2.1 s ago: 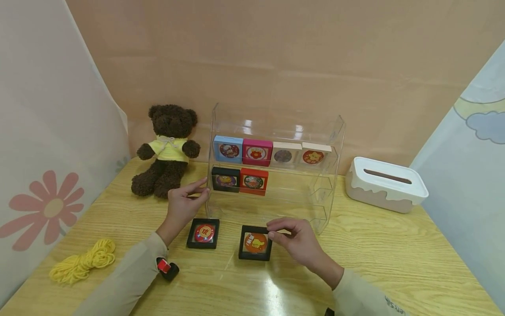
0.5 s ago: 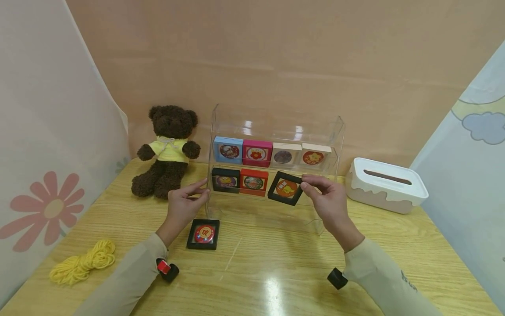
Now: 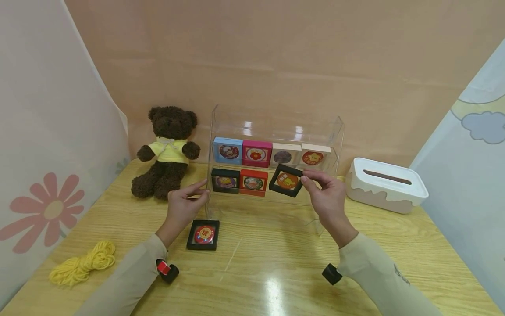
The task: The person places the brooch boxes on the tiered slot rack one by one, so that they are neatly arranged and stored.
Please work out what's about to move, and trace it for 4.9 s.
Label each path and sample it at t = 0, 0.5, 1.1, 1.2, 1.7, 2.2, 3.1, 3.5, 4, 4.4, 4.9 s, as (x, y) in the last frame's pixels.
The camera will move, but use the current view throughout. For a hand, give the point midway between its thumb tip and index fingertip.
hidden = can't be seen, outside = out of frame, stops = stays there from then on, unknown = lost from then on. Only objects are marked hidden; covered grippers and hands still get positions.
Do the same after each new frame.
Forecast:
right hand: (307, 176) (304, 174) (301, 177) (300, 178) (298, 181) (297, 182) (271, 196) (235, 225) (217, 234) stops

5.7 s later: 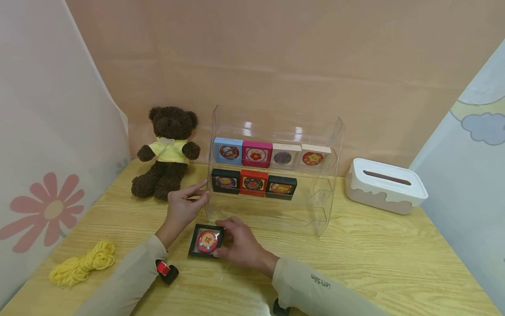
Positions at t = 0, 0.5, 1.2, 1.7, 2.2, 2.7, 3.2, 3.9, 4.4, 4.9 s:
black brooch box with red badge: (207, 241) (208, 246) (226, 249) (256, 239) (283, 226) (312, 197) (320, 178) (315, 177) (313, 182) (310, 186)
right hand: (216, 240) (219, 241) (237, 241) (272, 232) (303, 218) (336, 192) (345, 173) (339, 174) (333, 179) (330, 181)

